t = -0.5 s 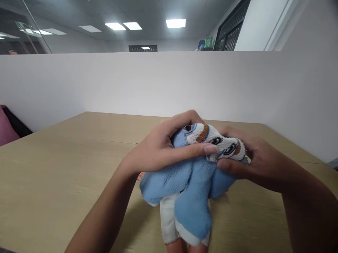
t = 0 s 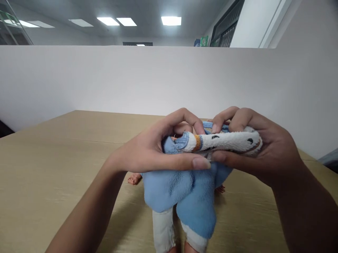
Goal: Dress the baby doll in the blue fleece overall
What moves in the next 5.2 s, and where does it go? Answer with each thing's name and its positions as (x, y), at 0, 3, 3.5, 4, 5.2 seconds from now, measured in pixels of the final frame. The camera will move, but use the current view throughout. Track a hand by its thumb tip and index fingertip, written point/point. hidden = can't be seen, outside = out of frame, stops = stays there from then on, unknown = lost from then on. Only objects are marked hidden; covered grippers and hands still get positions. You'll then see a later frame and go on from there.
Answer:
blue fleece overall: (190, 176) (209, 192) (205, 193) (208, 185) (185, 232)
left hand: (208, 174)/(202, 138) (186, 177)/(184, 158) (130, 243)/(163, 192) (189, 184)/(175, 172) (174, 230)/(171, 206)
right hand: (210, 161)/(233, 146) (240, 183)/(202, 165) (252, 220)/(204, 179) (237, 200)/(206, 172) (186, 216)/(189, 215)

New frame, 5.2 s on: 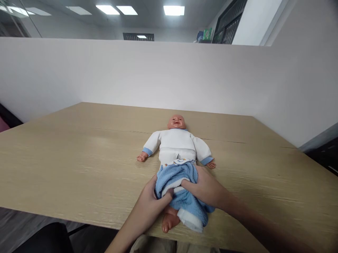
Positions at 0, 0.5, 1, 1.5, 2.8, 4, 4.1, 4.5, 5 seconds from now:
blue fleece overall: (182, 190) (180, 173) (180, 188) (180, 196) (174, 181) (188, 186) (190, 185) (188, 181) (186, 183)
baby doll: (177, 149) (177, 149) (177, 149) (177, 149) (177, 142) stops
left hand: (175, 186)/(172, 175) (175, 166)/(174, 157) (175, 192)/(174, 173) (165, 198)/(167, 185) (156, 177)/(156, 172) (182, 187)/(191, 172) (182, 187)/(192, 176) (177, 185)/(186, 181) (183, 179)/(190, 172)
right hand: (184, 180)/(186, 179) (180, 162)/(179, 162) (179, 179)/(178, 178) (176, 188)/(177, 188) (176, 182)/(177, 177) (211, 193)/(201, 187) (212, 185)/(200, 181) (200, 175)/(189, 168) (208, 199)/(190, 188)

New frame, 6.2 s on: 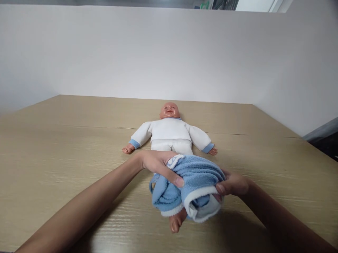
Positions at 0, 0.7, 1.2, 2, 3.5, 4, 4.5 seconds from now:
blue fleece overall: (187, 186) (190, 192) (191, 221) (186, 212) (174, 192) (169, 179) (168, 167)
left hand: (181, 189)/(187, 185) (181, 208)/(189, 194) (188, 214)/(191, 182) (184, 212)/(185, 177) (154, 174)/(159, 164) (154, 160)/(159, 154) (155, 142)/(154, 146)
right hand: (217, 191)/(199, 185) (204, 183)/(197, 179) (204, 223)/(203, 208) (190, 215)/(195, 199) (192, 170)/(191, 168) (196, 162)/(193, 162) (187, 144)/(187, 144)

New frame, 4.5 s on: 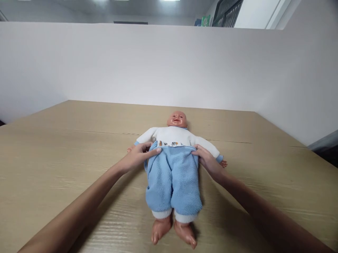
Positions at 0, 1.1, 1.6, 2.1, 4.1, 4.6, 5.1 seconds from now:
left hand: (161, 149)/(159, 153) (155, 151)/(153, 156) (152, 157)/(153, 159) (155, 150)/(158, 146) (153, 141)/(154, 145) (149, 143)/(150, 142) (149, 147)/(151, 145)
right hand: (192, 152)/(191, 151) (191, 148)/(187, 149) (193, 159)/(188, 157) (193, 151)/(186, 149) (196, 144)/(196, 148) (165, 128)/(164, 129) (147, 140)/(144, 138)

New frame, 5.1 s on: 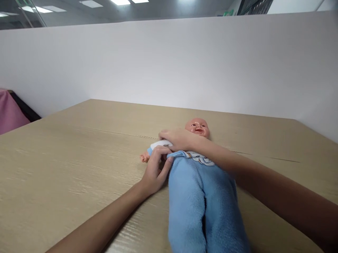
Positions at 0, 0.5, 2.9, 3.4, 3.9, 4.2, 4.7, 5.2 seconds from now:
blue fleece overall: (203, 193) (203, 196) (194, 187) (194, 189) stops
baby doll: (198, 162) (200, 163) (194, 160) (194, 160) (194, 160) (194, 160) (193, 159) (190, 160)
left hand: (171, 158)/(173, 156) (168, 163)/(172, 157) (181, 134)/(180, 142) (178, 143)/(175, 143) (166, 156)/(164, 148) (161, 158)/(159, 151) (162, 155)/(159, 140) (221, 155)/(218, 149)
right hand: (166, 146)/(163, 143) (183, 139)/(173, 134) (186, 141)/(191, 140) (191, 146)/(199, 147) (190, 146)/(199, 147) (192, 144)/(200, 141) (246, 182)/(246, 165) (250, 168)/(253, 151)

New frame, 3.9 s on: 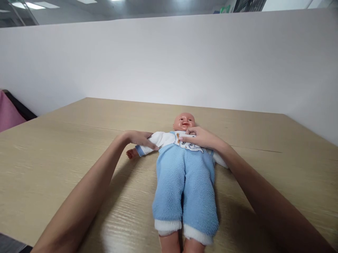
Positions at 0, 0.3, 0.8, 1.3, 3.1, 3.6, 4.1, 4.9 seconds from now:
left hand: (158, 149)/(157, 143) (153, 151)/(153, 145) (154, 148)/(153, 135) (208, 147)/(207, 142) (198, 131)/(196, 132) (196, 130)/(193, 131) (197, 134)/(196, 132) (194, 133)/(195, 132)
right hand: (180, 139)/(189, 140) (182, 138)/(190, 135) (230, 171)/(232, 155) (233, 158)/(238, 143) unknown

